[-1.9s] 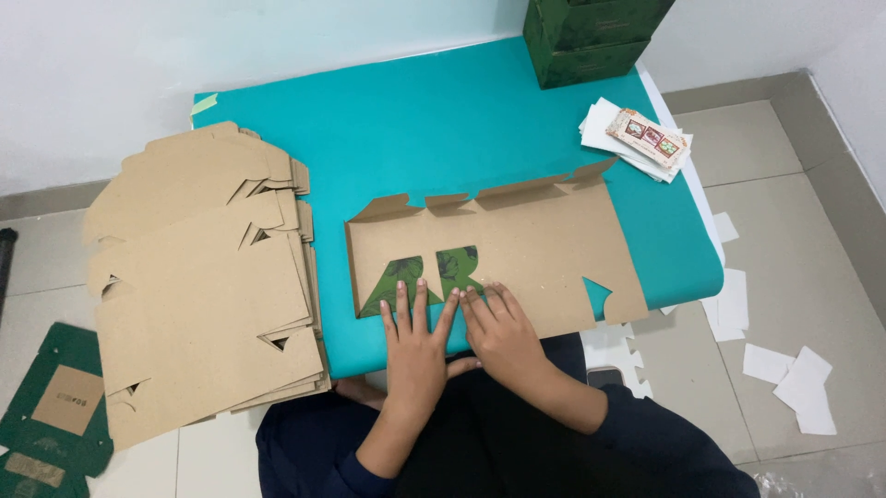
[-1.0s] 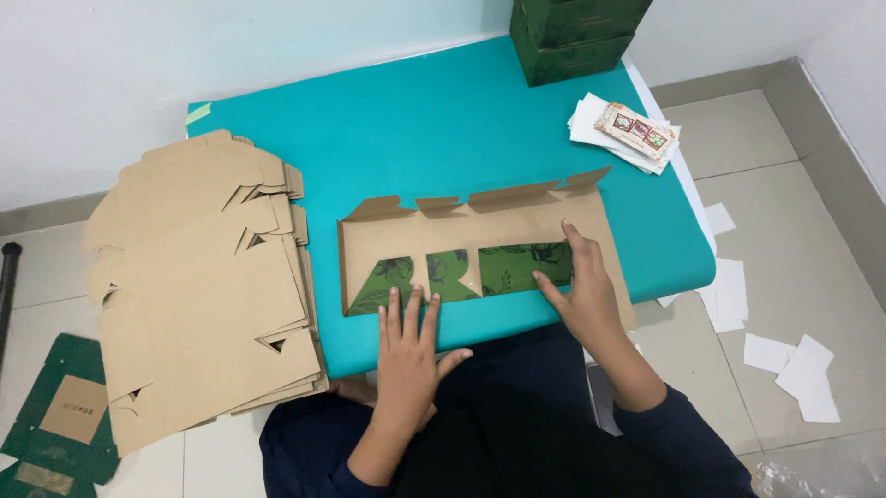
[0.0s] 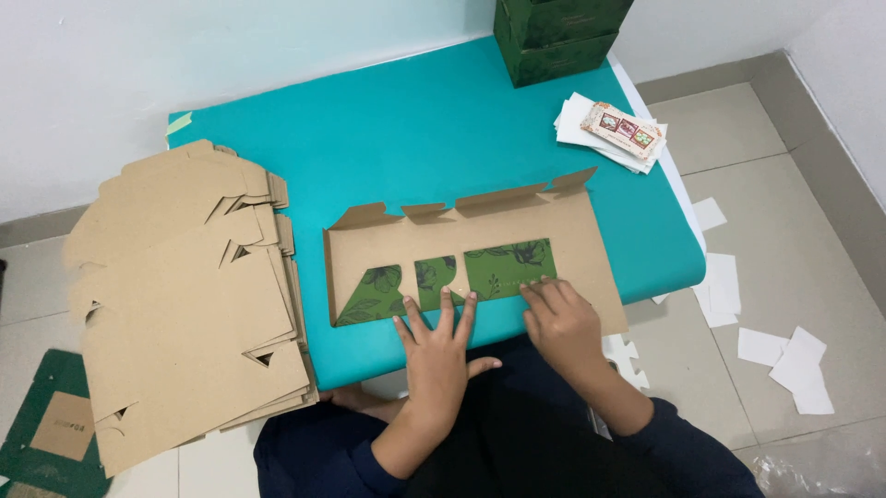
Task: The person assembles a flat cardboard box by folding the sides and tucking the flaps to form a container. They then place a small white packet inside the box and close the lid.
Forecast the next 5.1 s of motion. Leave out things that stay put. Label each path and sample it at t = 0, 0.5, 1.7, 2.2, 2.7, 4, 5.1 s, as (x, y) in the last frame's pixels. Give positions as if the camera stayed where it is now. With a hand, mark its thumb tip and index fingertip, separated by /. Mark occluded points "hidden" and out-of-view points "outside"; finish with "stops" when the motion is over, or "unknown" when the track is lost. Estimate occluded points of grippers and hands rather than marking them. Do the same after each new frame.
green and brown cardboard box: (464, 252) (464, 253) (465, 247) (461, 248) (430, 188) (424, 187) (422, 188)
left hand: (502, 366)/(474, 290) (502, 367)/(471, 291) (568, 356)/(550, 295) (485, 280)/(491, 260) (479, 222)/(478, 213) (478, 221)/(476, 215) (478, 222)/(474, 221)
right hand: (532, 299)/(522, 287) (553, 304)/(541, 285) (607, 272)/(614, 245) (597, 283)/(580, 271) (526, 215)/(521, 204) (534, 211)/(512, 204) (513, 219)/(495, 206)

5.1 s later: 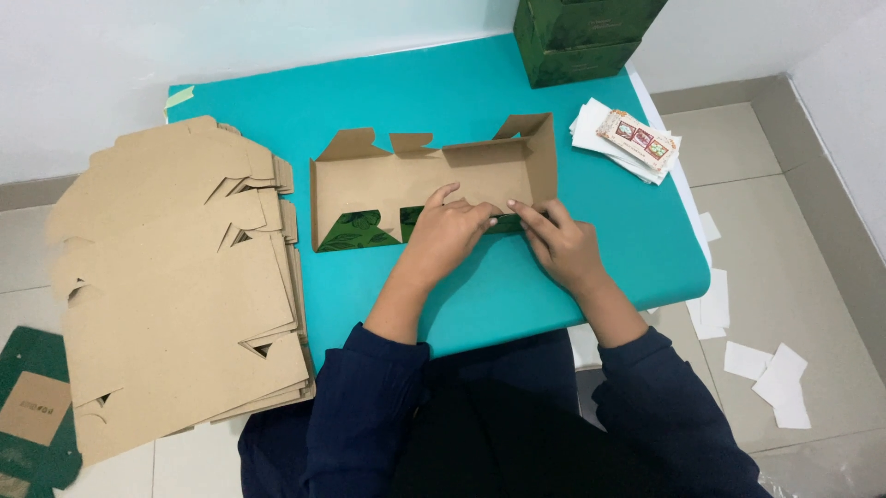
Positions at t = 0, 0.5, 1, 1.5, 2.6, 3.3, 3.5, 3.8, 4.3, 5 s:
green and brown cardboard box: (436, 183) (437, 183) (440, 182) (442, 177) (448, 168) (468, 179) (471, 167) (469, 142) (464, 140) (483, 118)
left hand: (491, 221)/(487, 220) (495, 218)/(498, 212) (406, 231)/(393, 217) (458, 230)/(456, 230) (484, 232)/(489, 234) (465, 242)/(474, 242) (459, 241)/(467, 237) (478, 248)/(434, 205) (444, 235)/(445, 232) (440, 187)/(441, 180)
right hand: (527, 220)/(511, 206) (533, 218)/(517, 201) (531, 217)/(519, 199) (527, 219)/(517, 202) (528, 228)/(515, 227) (577, 205)/(580, 169) (562, 210)/(564, 176) (518, 242)/(528, 205) (520, 195)/(505, 150) (475, 180)/(473, 166)

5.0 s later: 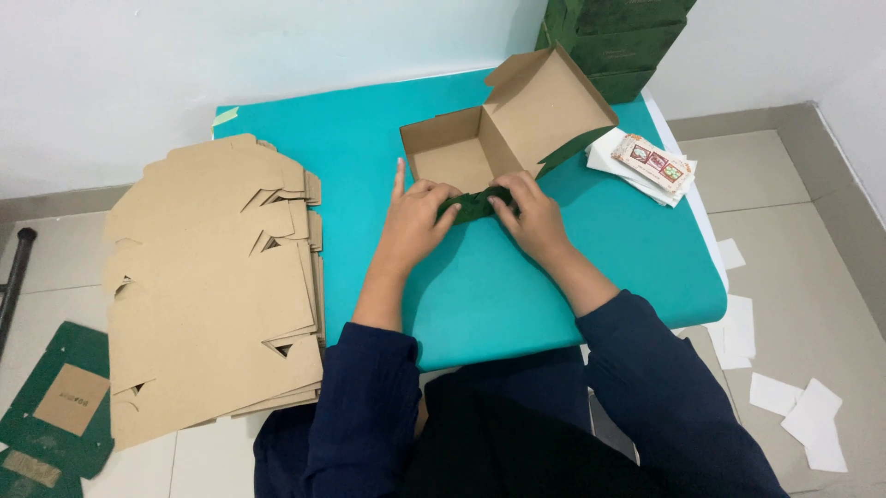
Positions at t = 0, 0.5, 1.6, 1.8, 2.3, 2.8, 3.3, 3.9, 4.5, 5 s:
green and brown cardboard box: (501, 141) (501, 144) (504, 148) (504, 147) (505, 147) (496, 147) (481, 159) (472, 181) stops
left hand: (458, 204)/(459, 198) (456, 204)/(456, 198) (457, 211)/(448, 206) (455, 210)/(447, 206) (460, 212)/(452, 211) (474, 218)/(467, 215) (387, 163)/(391, 157) (435, 187)/(437, 170) (420, 178)/(426, 171) (430, 174)/(433, 168)
right hand: (492, 199)/(491, 185) (501, 193)/(487, 186) (490, 206)/(479, 199) (490, 207)/(479, 199) (490, 208)/(479, 201) (490, 210)/(479, 203) (506, 204)/(500, 214) (559, 171)/(542, 161) (653, 180)/(650, 164) (657, 173)/(653, 166)

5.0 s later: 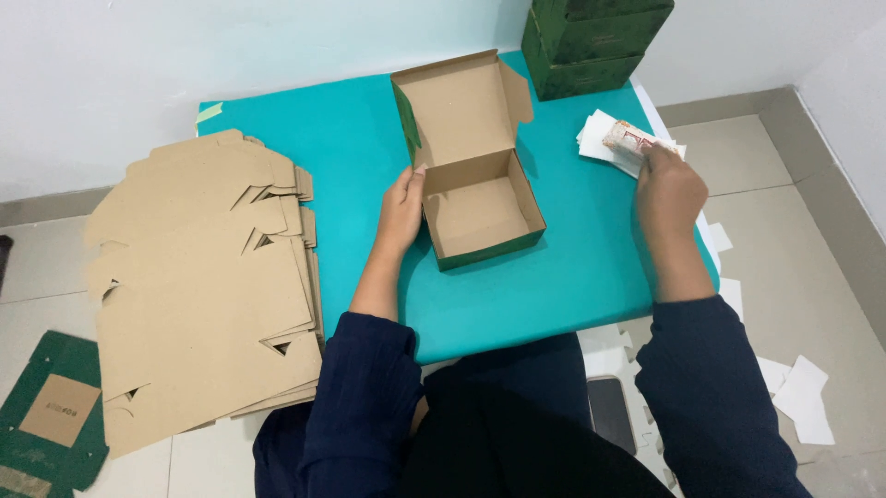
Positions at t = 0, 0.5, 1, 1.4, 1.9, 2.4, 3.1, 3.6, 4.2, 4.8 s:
green and brown cardboard box: (468, 166) (469, 167) (468, 166) (468, 168) (444, 164) (447, 161) (464, 173) (464, 171) (470, 171) (468, 191)
small printed packet: (633, 141) (460, 213) (472, 234) stops
folded white napkin: hidden hidden hidden hidden hidden hidden (757, 118) (449, 208) stops
left hand: (425, 167)/(427, 161) (418, 173)/(423, 167) (422, 170)/(425, 164) (418, 173)/(428, 183) (402, 177)/(405, 171) (409, 170)/(418, 172) (415, 180)/(427, 189) (412, 178)/(419, 171) (413, 177)/(412, 166) (392, 175)/(388, 142)
right hand: (649, 160)/(645, 153) (483, 212)/(478, 212) (480, 231)/(486, 235) (841, 209)/(799, 179) (656, 308)/(665, 299) (719, 274)/(724, 275) (734, 205)/(734, 173) (436, 244)/(448, 242) (550, 81)/(541, 96) (518, 183)/(526, 144)

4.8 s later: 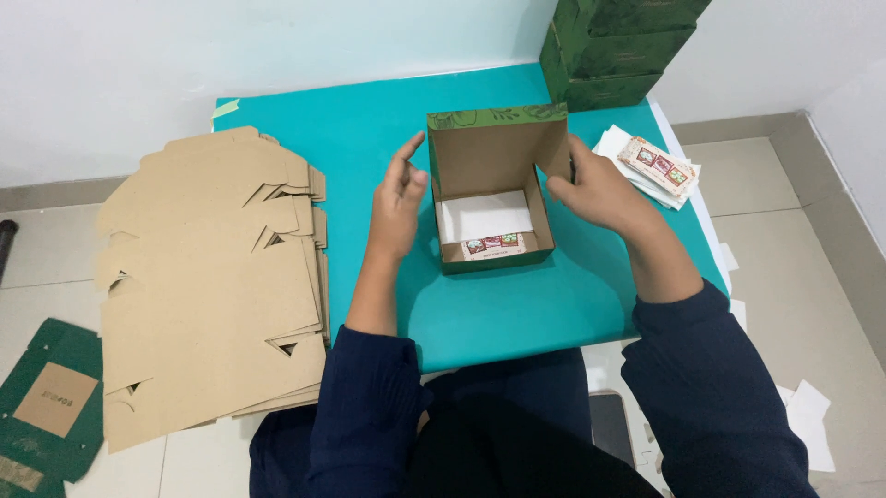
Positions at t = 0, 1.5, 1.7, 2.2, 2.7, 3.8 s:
left hand: (423, 171)/(418, 138) (426, 188)/(424, 144) (425, 188)/(423, 143) (425, 187)/(420, 143) (422, 189)/(422, 144) (426, 198)/(423, 142)
right hand: (546, 185)/(555, 146) (557, 176)/(551, 136) (553, 174)/(549, 129) (546, 183)/(552, 143) stops

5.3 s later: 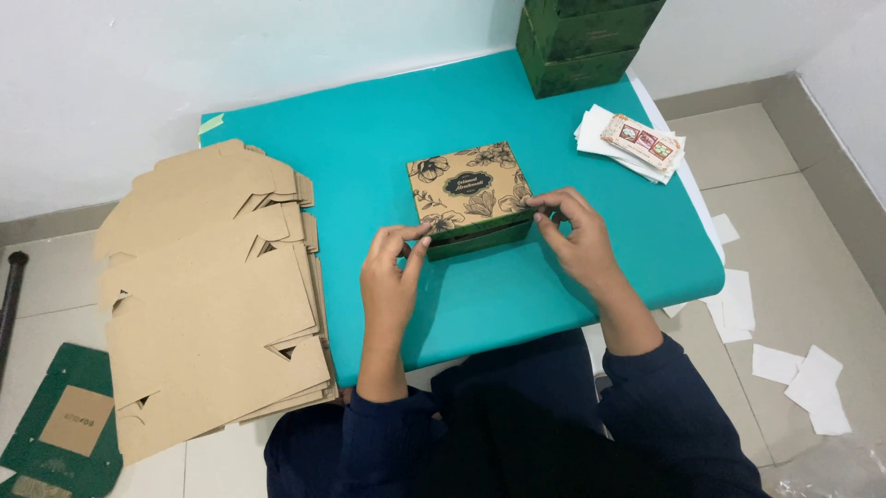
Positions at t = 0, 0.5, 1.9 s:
green and brown cardboard box: (471, 198) (472, 199) outside
left hand: (425, 239)/(429, 226) (434, 255)/(431, 242) (449, 272)/(441, 272)
right hand: (539, 216)/(529, 200) (539, 219)/(529, 212) outside

